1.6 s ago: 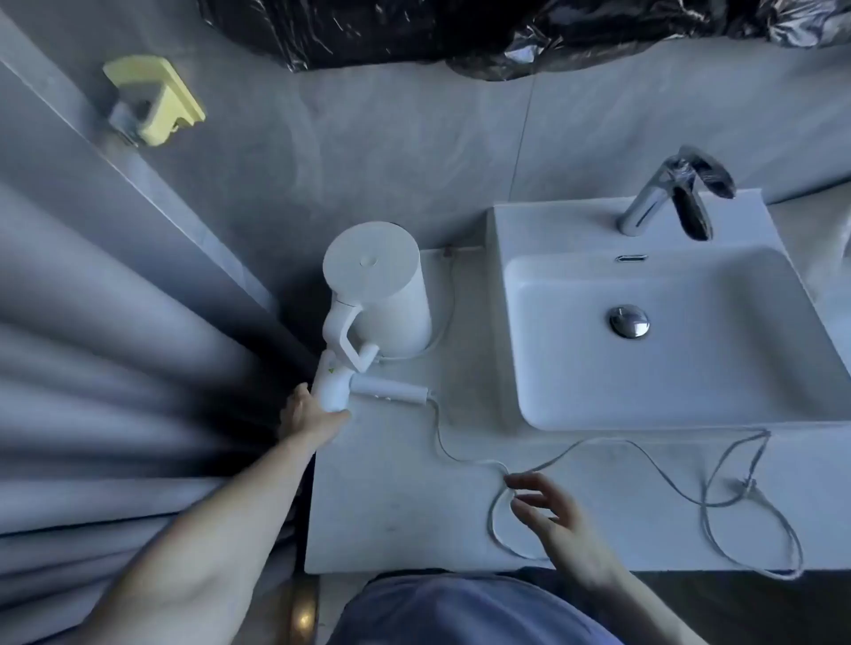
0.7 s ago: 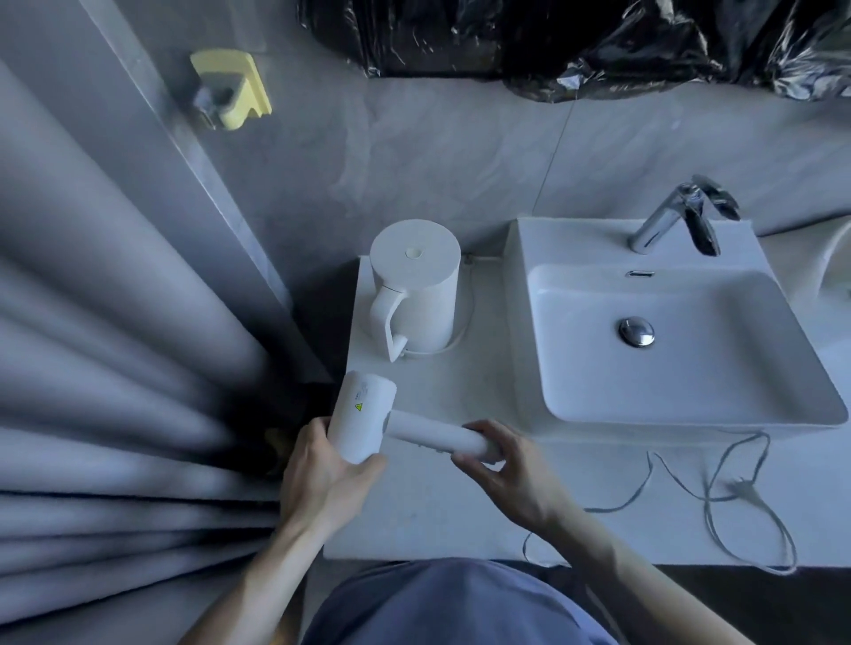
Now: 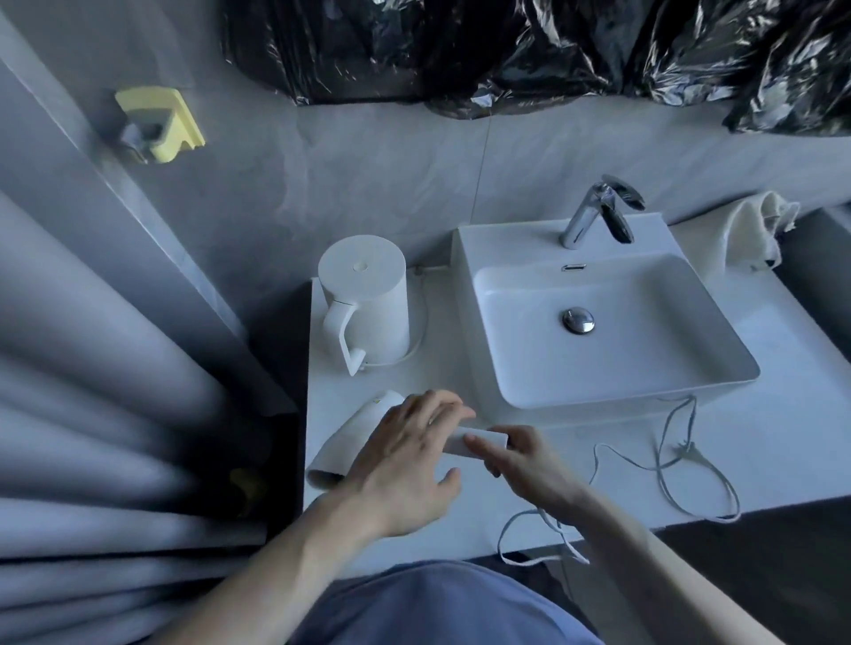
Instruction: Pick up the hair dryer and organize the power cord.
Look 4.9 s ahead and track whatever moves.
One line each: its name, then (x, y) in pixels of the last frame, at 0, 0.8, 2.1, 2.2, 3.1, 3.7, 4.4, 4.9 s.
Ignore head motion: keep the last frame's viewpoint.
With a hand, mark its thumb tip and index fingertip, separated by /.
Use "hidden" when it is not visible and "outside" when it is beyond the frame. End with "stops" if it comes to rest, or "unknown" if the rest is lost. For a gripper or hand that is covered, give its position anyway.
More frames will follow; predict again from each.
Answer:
white hair dryer with power cord: (375, 426) (391, 473) (383, 398) (383, 402) (375, 442) (388, 440) (395, 461) (387, 463)
left hand: (457, 466)/(471, 418) (513, 434)/(476, 455) (488, 352)/(467, 360) (490, 358)/(468, 362) (480, 396)/(452, 391) (502, 391)/(471, 397) (527, 410)/(495, 420) (518, 362)/(507, 320)
right hand: (466, 432)/(476, 460) (516, 403)/(509, 444) (483, 418)/(473, 443) (483, 422)/(491, 447) (525, 439)/(527, 462) (556, 360)/(561, 388) (535, 334)/(543, 357) (516, 347)/(519, 351)

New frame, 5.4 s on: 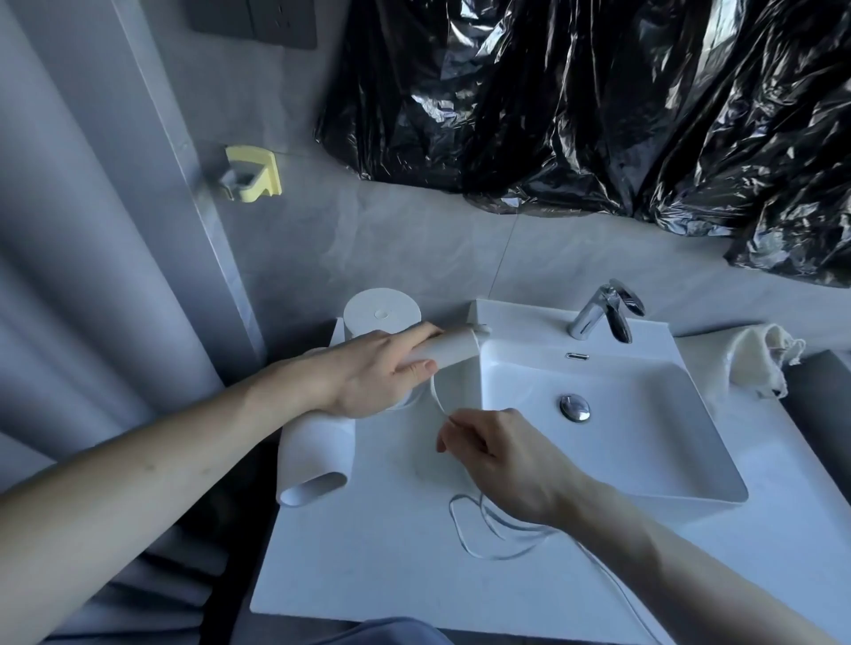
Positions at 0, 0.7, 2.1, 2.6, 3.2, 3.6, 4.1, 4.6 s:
white hair dryer with power cord: (327, 426) (322, 451) (298, 440) (291, 427) (295, 474) (289, 482) (284, 471) (284, 445)
left hand: (434, 363)/(433, 361) (447, 415)/(407, 412) (436, 375)/(419, 369) (410, 380)/(382, 376) (432, 434)/(415, 440) (434, 437)/(413, 434) (421, 403)/(419, 379) (409, 373)/(404, 372)
right hand: (452, 426)/(450, 456) (466, 417)/(469, 439) (427, 414)/(416, 461) (439, 470)/(444, 490) (486, 359)/(485, 379) (476, 341)/(477, 365) (437, 379)/(465, 398) (406, 394)/(418, 444)

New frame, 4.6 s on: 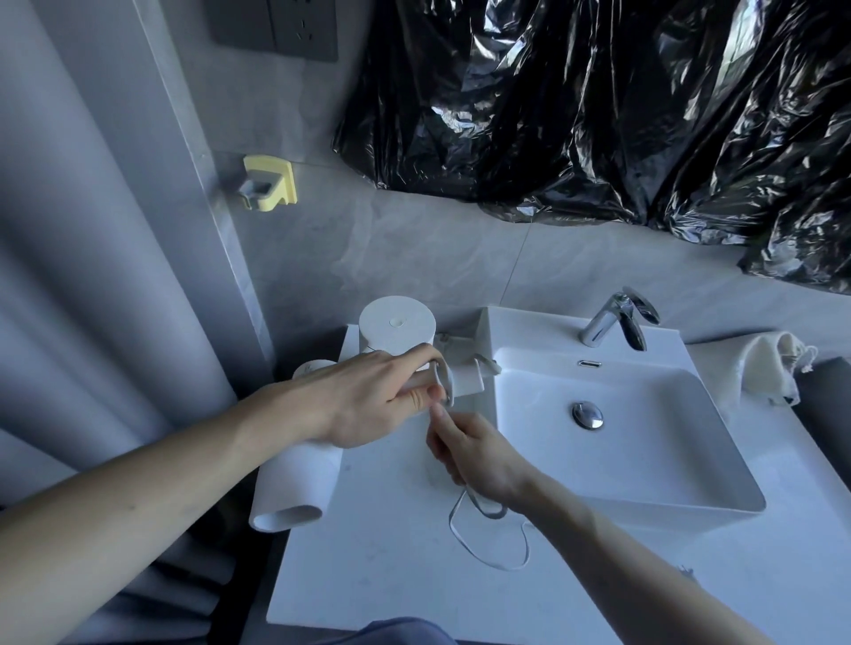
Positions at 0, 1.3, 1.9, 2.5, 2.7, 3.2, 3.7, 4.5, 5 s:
white hair dryer with power cord: (311, 455) (337, 486) (343, 488) (342, 453) (342, 432) (333, 419) (346, 467) (348, 483) (343, 464)
left hand: (435, 384)/(429, 382) (476, 446)/(454, 442) (491, 429)/(465, 432) (476, 387)/(479, 374) (464, 364)/(461, 363) (430, 367)/(420, 368) (459, 429)/(447, 421) (494, 450)/(476, 434) (479, 415)/(494, 368)
right hand: (429, 403)/(442, 454) (519, 346)/(518, 365) (496, 352)/(506, 377) (461, 406)/(456, 431) (458, 398)/(444, 441) (471, 444)/(464, 475) (513, 359)/(508, 386) (499, 317)/(506, 347) (490, 415)/(495, 421)

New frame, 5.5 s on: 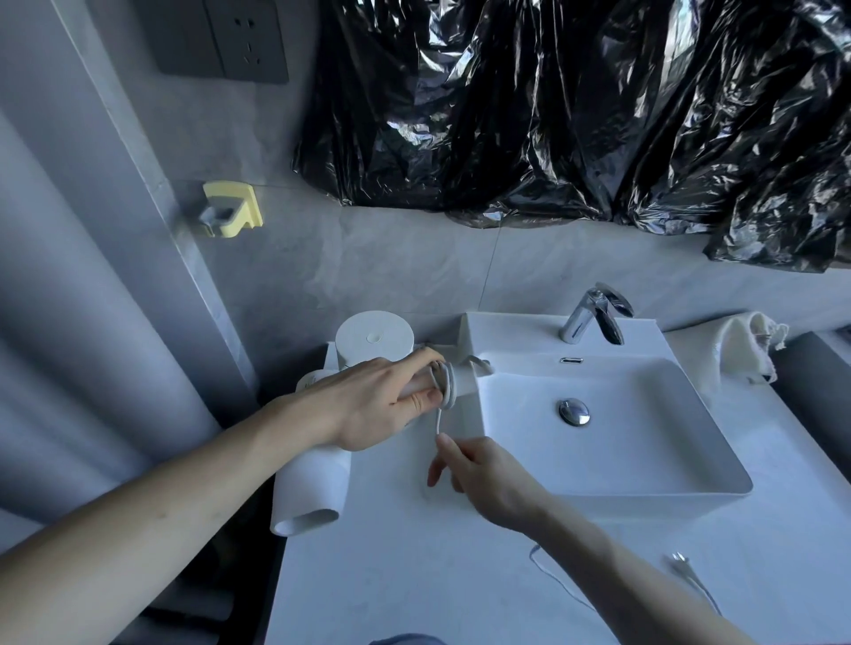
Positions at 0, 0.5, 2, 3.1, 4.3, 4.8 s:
white hair dryer with power cord: (322, 457) (324, 455) (331, 509) (327, 474) (328, 498) (331, 464)
left hand: (440, 389)/(438, 384) (433, 394)/(426, 392) (463, 439)/(483, 407) (431, 423)/(421, 423) (459, 436)/(483, 400) (444, 405)/(440, 399)
right hand: (439, 429)/(439, 485) (460, 457)/(452, 482) (488, 435)/(504, 435) (486, 456)/(486, 481) (494, 432)/(495, 432) (467, 456)/(460, 492)

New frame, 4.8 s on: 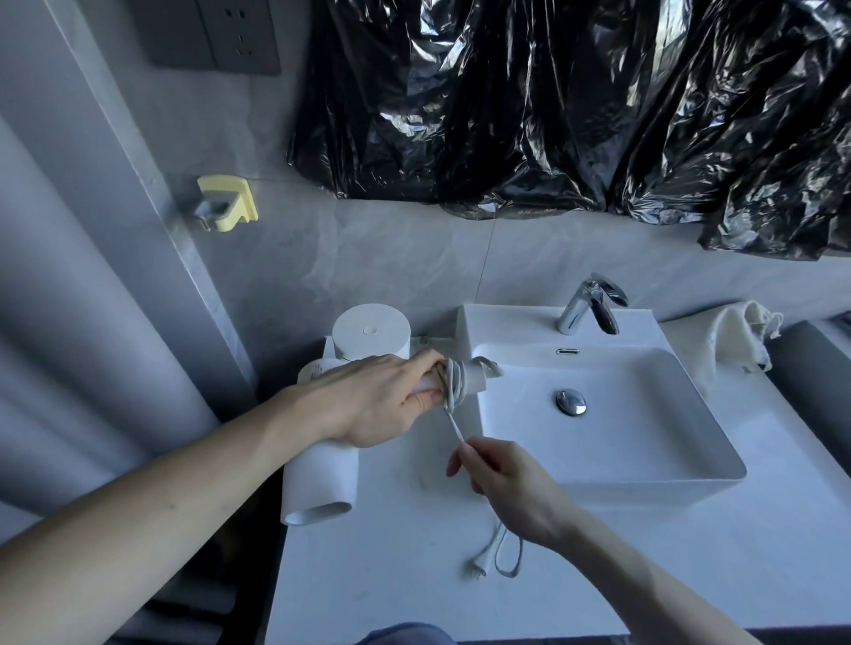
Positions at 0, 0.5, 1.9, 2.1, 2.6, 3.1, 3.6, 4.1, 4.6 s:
white hair dryer with power cord: (328, 452) (332, 449) (325, 485) (322, 469) (332, 461) (335, 505) (339, 517) (333, 486) (340, 475)
left hand: (439, 393)/(435, 388) (430, 406)/(418, 400) (455, 423)/(469, 394) (448, 410)/(450, 390) (433, 408)/(425, 396) (445, 460)/(437, 449) (475, 460)/(470, 438) (458, 421)/(475, 389) (449, 415)/(452, 403)
right hand: (463, 443)/(456, 478) (478, 454)/(480, 480) (480, 421)/(497, 428) (464, 419)/(457, 464) (466, 476)/(459, 513) (489, 418)/(501, 446) (488, 374)/(503, 403) (483, 443)/(497, 450) (463, 452)/(442, 490)

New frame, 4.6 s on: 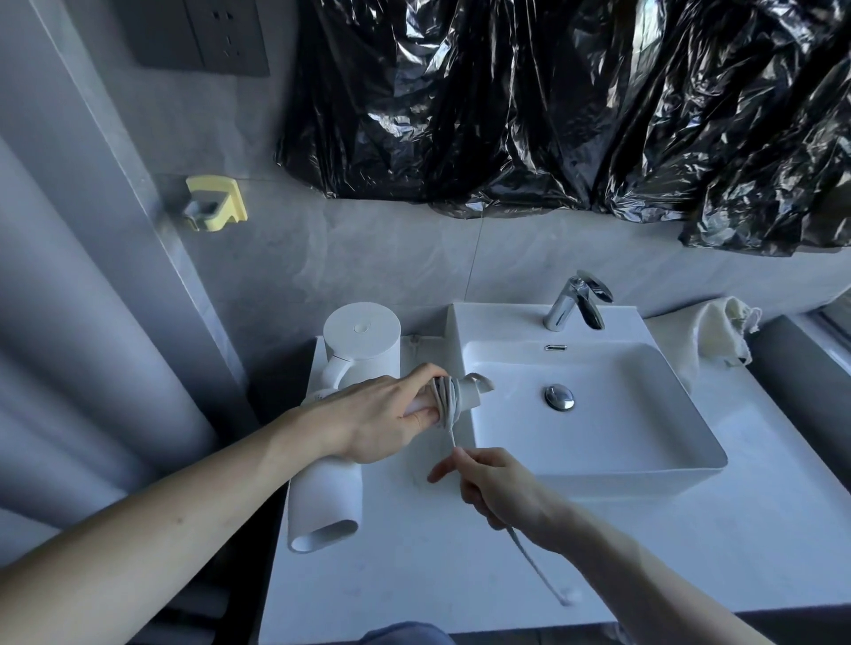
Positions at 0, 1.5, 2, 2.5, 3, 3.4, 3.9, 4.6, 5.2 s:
white hair dryer with power cord: (332, 468) (339, 507) (334, 473) (343, 476) (332, 470) (338, 495) (338, 509) (380, 498) (422, 496)
left hand: (439, 407)/(442, 396) (466, 436)/(482, 379) (449, 408)/(456, 392) (453, 421)/(472, 389) (430, 412)/(432, 393) (451, 452)/(456, 437) (457, 472)/(467, 447) (503, 483)/(478, 446) (529, 503)/(542, 460)
right hand: (453, 444)/(432, 481) (469, 401)/(492, 421) (452, 442)/(434, 466) (474, 426)/(482, 457) (480, 466)/(489, 488) (485, 430)/(490, 431) (473, 420)/(479, 396) (499, 513)/(501, 457) (535, 535)/(533, 499)

